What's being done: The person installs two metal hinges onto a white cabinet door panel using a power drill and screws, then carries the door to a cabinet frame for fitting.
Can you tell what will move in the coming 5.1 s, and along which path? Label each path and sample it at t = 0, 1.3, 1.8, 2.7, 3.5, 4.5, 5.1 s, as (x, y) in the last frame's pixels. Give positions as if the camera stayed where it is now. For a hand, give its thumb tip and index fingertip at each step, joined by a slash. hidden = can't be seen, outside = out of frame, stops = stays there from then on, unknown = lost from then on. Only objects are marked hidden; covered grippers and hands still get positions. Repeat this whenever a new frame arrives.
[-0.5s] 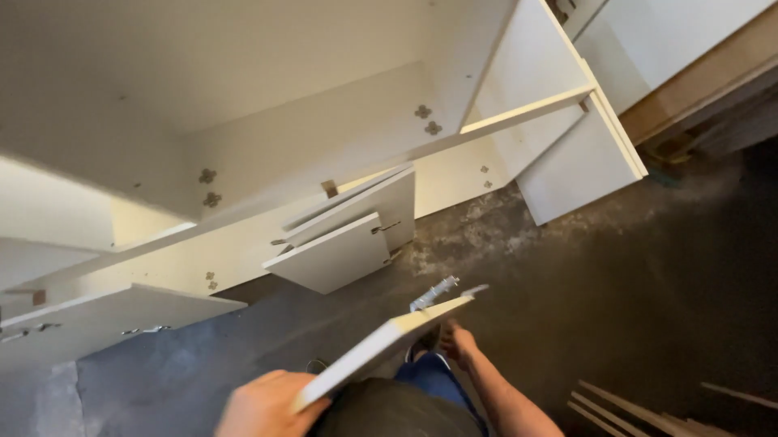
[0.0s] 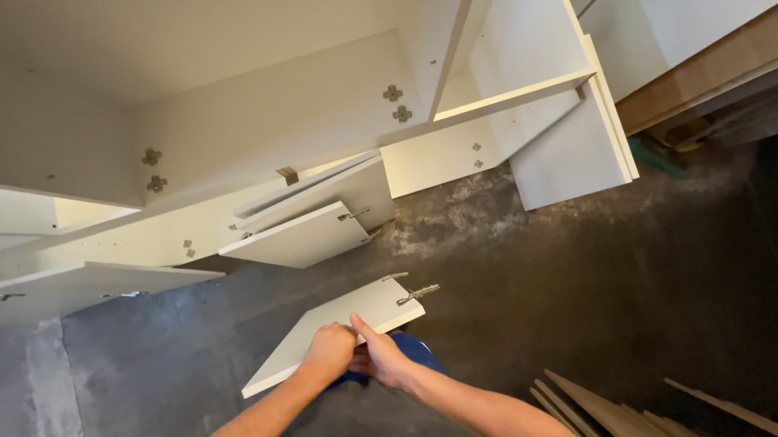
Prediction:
white cabinet door with two hinges: (334, 328) (393, 298) (427, 286) (445, 318) (453, 319) (419, 271) (364, 243)
small white cabinet door panel: (298, 239) (298, 239) (298, 235) (336, 302) (325, 280) (289, 236) (288, 236)
left hand: (348, 348)/(349, 341) (352, 341)/(345, 338) (284, 236)/(287, 219) (351, 338)/(349, 322) (330, 297)/(329, 288) (285, 230)/(286, 215) (285, 234)/(286, 216)
right hand: (353, 316)/(345, 336) (428, 303)/(434, 303) (451, 303)/(458, 306) (472, 358)/(483, 360) (480, 358)/(487, 356) (434, 274)/(439, 273) (380, 248)/(385, 244)

